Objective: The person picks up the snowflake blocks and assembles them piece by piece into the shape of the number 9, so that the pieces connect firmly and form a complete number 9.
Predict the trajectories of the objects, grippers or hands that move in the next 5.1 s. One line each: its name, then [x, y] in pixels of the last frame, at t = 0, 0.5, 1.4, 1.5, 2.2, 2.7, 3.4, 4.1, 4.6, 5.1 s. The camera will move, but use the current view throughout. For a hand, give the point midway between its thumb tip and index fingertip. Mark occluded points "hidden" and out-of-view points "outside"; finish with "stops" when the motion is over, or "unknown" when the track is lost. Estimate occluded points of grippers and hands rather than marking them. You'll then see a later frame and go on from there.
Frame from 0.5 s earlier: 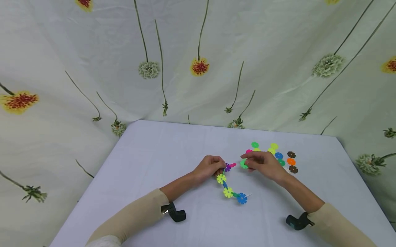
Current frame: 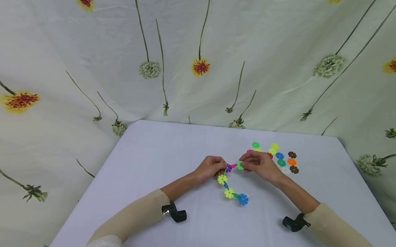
multicolored snowflake block chain: [227, 187] [227, 187] [237, 188] [237, 189] [232, 189] [230, 189] [229, 191] [231, 190] [232, 192] [233, 193]
green snowflake block: [241, 165] [240, 166] [238, 163] [238, 163] [232, 162] [230, 163] [229, 164] [230, 163] [231, 165] [232, 167]
pink snowflake block: [249, 151] [249, 151] [249, 151] [249, 151] [249, 151] [250, 152] [249, 152] [241, 159] [236, 163] [236, 165]
left hand: [219, 167] [221, 167] [227, 162] [227, 162] [222, 162] [220, 163] [219, 163] [219, 163] [221, 164] [223, 166]
right hand: [233, 162] [232, 162] [233, 159] [232, 159] [244, 159] [244, 153] [241, 151] [235, 159] [230, 163] [230, 166]

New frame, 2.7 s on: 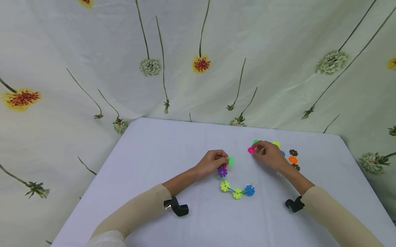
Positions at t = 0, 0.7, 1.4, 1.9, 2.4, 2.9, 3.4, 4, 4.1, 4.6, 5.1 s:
pink snowflake block: [251, 150] [250, 150] [242, 157] [237, 161] [237, 163] stops
red snowflake block: [271, 154] [271, 154] [271, 154] [271, 154] [271, 154] [270, 153] [269, 152] [269, 153] [268, 152] [252, 158] [243, 162]
right hand: [245, 151] [242, 149] [236, 157] [231, 161] [231, 164] [246, 157] [261, 153] [261, 152] [260, 150] [245, 155] [235, 158]

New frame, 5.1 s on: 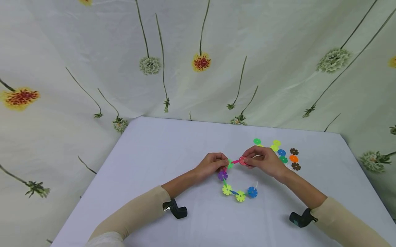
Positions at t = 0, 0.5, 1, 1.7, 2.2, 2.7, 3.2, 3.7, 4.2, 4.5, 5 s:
pink snowflake block: hidden hidden [228, 173] [228, 177] [219, 177] [219, 178] [218, 175] [220, 177] [224, 181] stops
green snowflake block: [230, 165] [230, 165] [230, 167] [227, 170] [219, 170] [219, 171] [218, 168] [220, 170] [222, 173] stops
pink snowflake block: [235, 162] [235, 162] [234, 163] [228, 164] [223, 165] [223, 165] [223, 162] [225, 165] stops
red snowflake block: [243, 161] [241, 161] [240, 159] [237, 161] [228, 160] [228, 161] [227, 157] [230, 160] stops
blue snowflake block: hidden hidden hidden hidden [267, 162] [267, 157] [252, 156] [238, 160] stops
left hand: [220, 163] [220, 163] [223, 163] [227, 159] [219, 159] [218, 160] [217, 157] [220, 159] stops
right hand: [236, 157] [234, 158] [234, 155] [241, 151] [256, 155] [257, 157] [245, 155] [232, 160] [230, 161] [230, 163] [241, 148]

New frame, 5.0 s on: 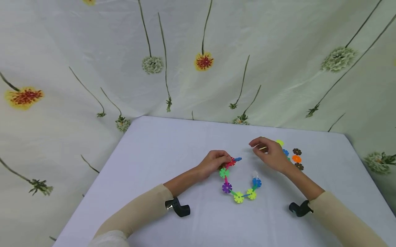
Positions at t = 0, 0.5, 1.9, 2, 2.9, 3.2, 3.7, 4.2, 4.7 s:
multicolored snowflake block chain: [239, 186] [238, 186] [240, 186] [241, 186] [241, 187] [242, 187] [244, 187] [248, 187] [241, 187]
pink snowflake block: [226, 180] [223, 181] [226, 181] [226, 181] [227, 184] [227, 185] [231, 186] [238, 191] [230, 190]
green snowflake block: [224, 173] [222, 173] [224, 174] [224, 174] [224, 177] [225, 177] [228, 180] [234, 186] [225, 185]
pink snowflake block: [227, 167] [225, 167] [227, 168] [227, 168] [227, 171] [228, 171] [229, 174] [234, 178] [226, 177]
red snowflake block: [231, 162] [229, 162] [231, 163] [231, 163] [231, 166] [231, 166] [231, 169] [233, 171] [227, 170]
blue snowflake block: [238, 159] [235, 160] [238, 160] [238, 160] [238, 164] [237, 163] [237, 163] [238, 165] [231, 164]
yellow snowflake block: [263, 146] [262, 145] [248, 157] [246, 158] [244, 163] [244, 162] [243, 161] [244, 160] [236, 160]
left hand: [224, 160] [221, 160] [224, 160] [224, 160] [224, 164] [225, 164] [225, 164] [232, 159] [227, 159]
right hand: [243, 147] [253, 146] [241, 154] [240, 154] [236, 159] [235, 159] [235, 157] [238, 153] [254, 147]

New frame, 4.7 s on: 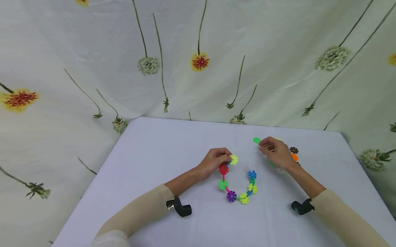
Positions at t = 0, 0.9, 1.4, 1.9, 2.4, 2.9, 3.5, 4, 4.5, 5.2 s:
pink snowflake block: [227, 190] [225, 193] [227, 193] [228, 192] [231, 195] [234, 198] [229, 195] [227, 195] stops
green snowflake block: [223, 185] [222, 187] [223, 186] [223, 186] [227, 190] [229, 192] [223, 189] stops
pink snowflake block: [223, 177] [222, 180] [224, 179] [224, 179] [226, 182] [228, 185] [222, 182] stops
yellow snowflake block: [233, 160] [233, 162] [235, 162] [234, 162] [236, 164] [235, 166] [230, 165] [229, 164] [230, 165] [231, 167]
green snowflake block: [257, 140] [254, 143] [250, 153] [244, 159] [239, 162] [240, 163] [235, 161] [235, 161] [235, 162] [237, 164]
white snowflake block: [280, 171] [280, 171] hidden hidden hidden hidden hidden [281, 168] [261, 162] [245, 164]
right hand: [251, 146] [246, 143] [242, 151] [239, 160] [234, 164] [236, 162] [269, 166] [271, 168] [255, 160] [238, 161]

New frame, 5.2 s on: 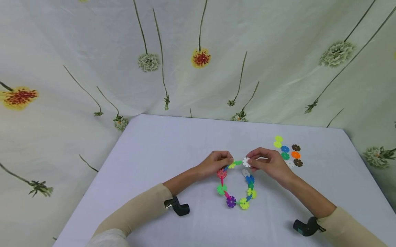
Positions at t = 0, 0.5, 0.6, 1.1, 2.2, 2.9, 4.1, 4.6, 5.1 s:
pink snowflake block: [226, 196] [230, 197] [228, 196] [231, 193] [227, 193] [239, 202] [240, 203] [236, 200] [237, 202]
green snowflake block: [222, 189] [225, 191] [223, 190] [226, 188] [222, 188] [231, 197] stops
pink snowflake block: [222, 182] [224, 183] [223, 182] [225, 180] [221, 181] [228, 190] [229, 193] stops
red snowflake block: [222, 174] [224, 175] [223, 174] [224, 172] [219, 173] [224, 182] [225, 185] stops
blue snowflake block: [226, 168] [228, 169] [228, 169] [227, 166] [222, 167] hidden [227, 178] stops
yellow snowflake block: [232, 165] [234, 166] [234, 166] [232, 162] [228, 163] [229, 169] [229, 171] stops
green snowflake block: [238, 163] [239, 164] [239, 163] [238, 159] [233, 160] [235, 164] [235, 166] [232, 167] [233, 169]
white snowflake block: [246, 162] [246, 163] [246, 164] [244, 158] [239, 158] [240, 162] [241, 164] stops
right hand: [239, 159] [239, 160] [238, 161] [240, 161] [240, 166] [243, 166] [239, 167] [255, 159] [271, 156]

